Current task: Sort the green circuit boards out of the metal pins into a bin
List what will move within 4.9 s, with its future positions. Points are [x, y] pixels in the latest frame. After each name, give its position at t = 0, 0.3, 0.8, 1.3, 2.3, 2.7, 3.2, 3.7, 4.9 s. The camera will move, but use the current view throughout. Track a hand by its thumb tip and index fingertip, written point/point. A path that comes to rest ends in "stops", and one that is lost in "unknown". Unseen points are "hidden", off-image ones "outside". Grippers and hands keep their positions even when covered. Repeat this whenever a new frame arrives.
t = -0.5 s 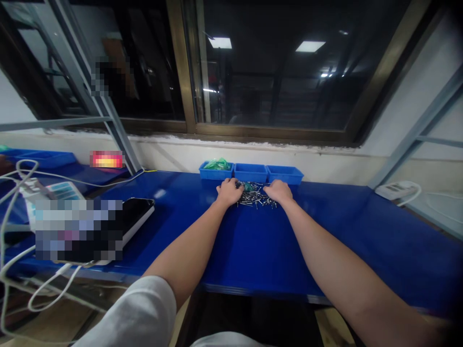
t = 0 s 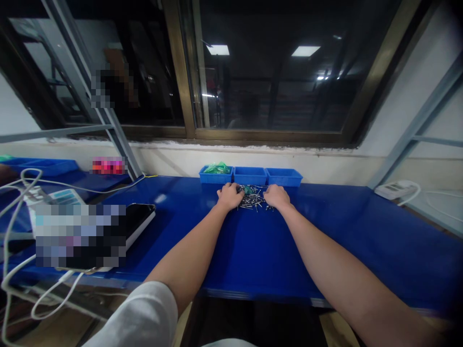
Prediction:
left hand: [243, 191]/[240, 188] [244, 191]/[240, 188] [248, 190]/[247, 184] [252, 190]/[253, 194] [241, 180]/[241, 185] [241, 185]/[241, 185] [250, 192]/[242, 187] [255, 199]/[246, 188] [254, 190]/[252, 184]
right hand: [264, 194]/[267, 195] [264, 195]/[268, 195] [259, 181]/[258, 185] [251, 187]/[255, 190] [281, 169]/[272, 181] [293, 169]/[281, 170] [267, 194]/[276, 194] [259, 200]/[264, 194] [257, 183]/[255, 182]

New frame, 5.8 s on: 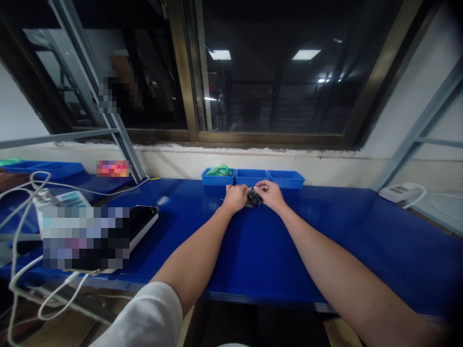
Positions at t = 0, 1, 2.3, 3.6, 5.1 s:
left hand: [250, 189]/[248, 195] [237, 184]/[240, 185] [261, 208]/[251, 190] [249, 187]/[249, 193] [258, 208]/[250, 191]
right hand: [255, 188]/[256, 188] [291, 172]/[278, 176] [262, 190]/[261, 191] [254, 189]/[256, 188] [256, 197]/[256, 193]

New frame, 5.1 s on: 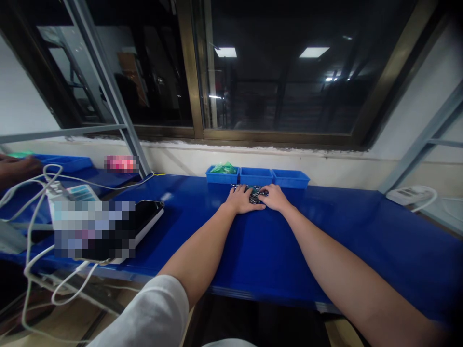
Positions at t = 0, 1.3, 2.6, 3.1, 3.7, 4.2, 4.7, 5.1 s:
left hand: [262, 206]/[254, 189] [260, 197]/[261, 188] [254, 188]/[256, 189] [244, 182]/[244, 178] [260, 204]/[254, 187] [262, 205]/[255, 190] [263, 203]/[255, 188] [257, 190]/[259, 191]
right hand: [259, 196]/[260, 191] [255, 189]/[258, 196] [260, 188]/[260, 187] [285, 173]/[280, 179] [262, 192]/[264, 186] [261, 193]/[259, 193] [268, 180]/[266, 182] [261, 179]/[262, 189]

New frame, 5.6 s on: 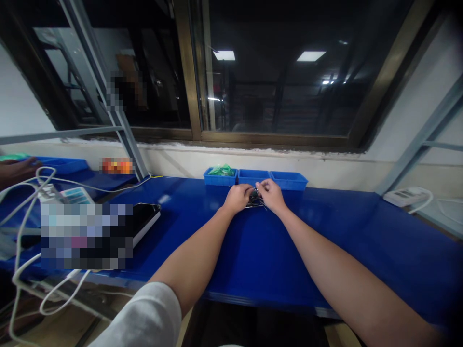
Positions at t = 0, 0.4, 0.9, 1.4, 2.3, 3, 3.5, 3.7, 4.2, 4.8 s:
left hand: [252, 190]/[254, 193] [250, 190]/[251, 196] [247, 187]/[250, 185] [257, 198]/[249, 185] [259, 204]/[249, 188] [255, 193]/[257, 194] [250, 189]/[250, 195] [250, 188]/[249, 195] [251, 187]/[249, 196] [245, 184]/[244, 189]
right hand: [258, 185]/[260, 190] [256, 191]/[258, 188] [282, 174]/[276, 181] [278, 178]/[275, 181] [260, 193]/[259, 195] [257, 188]/[260, 198] [256, 190]/[258, 199] [257, 189]/[258, 190] [263, 186]/[262, 189] [293, 171]/[281, 182]

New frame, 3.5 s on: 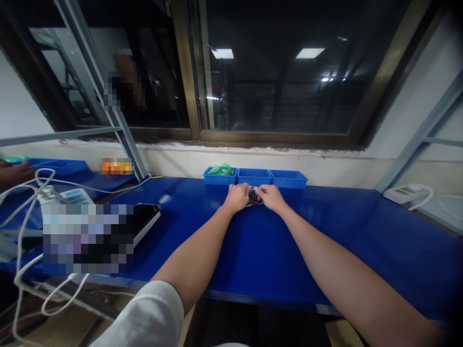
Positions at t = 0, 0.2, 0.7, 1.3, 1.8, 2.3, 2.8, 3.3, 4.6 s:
left hand: [249, 187]/[249, 194] [250, 187]/[248, 194] [251, 185]/[249, 195] [245, 182]/[243, 188] [246, 186]/[242, 185] [260, 206]/[252, 189] [260, 203]/[252, 190] [259, 203]/[252, 191] [250, 189]/[252, 193]
right hand: [256, 188]/[258, 198] [256, 188]/[257, 189] [263, 184]/[261, 188] [293, 169]/[280, 180] [284, 174]/[277, 177] [258, 196]/[258, 193] [261, 192]/[258, 192] [260, 192]/[258, 192] [256, 185]/[257, 190]

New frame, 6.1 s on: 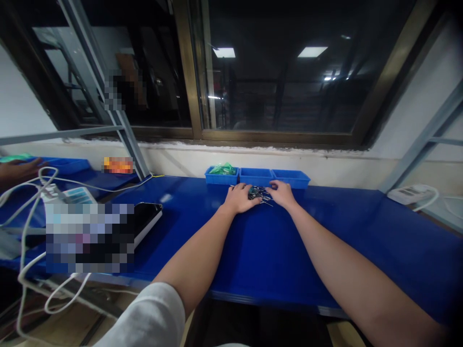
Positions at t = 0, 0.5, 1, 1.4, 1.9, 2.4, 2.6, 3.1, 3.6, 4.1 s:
left hand: [260, 199]/[253, 187] [263, 206]/[253, 190] [262, 204]/[253, 187] [257, 191]/[258, 192] [255, 190]/[257, 192] [252, 187]/[252, 183] [249, 187]/[250, 183] [262, 205]/[252, 187] [262, 205]/[252, 190] [257, 192]/[257, 191]
right hand: [268, 187]/[269, 183] [265, 194]/[263, 195] [264, 187]/[264, 188] [257, 187]/[259, 187] [259, 187]/[259, 190] [275, 175]/[271, 184] [291, 170]/[279, 179] [267, 188]/[268, 184] [263, 193]/[262, 195] [258, 189]/[258, 195]

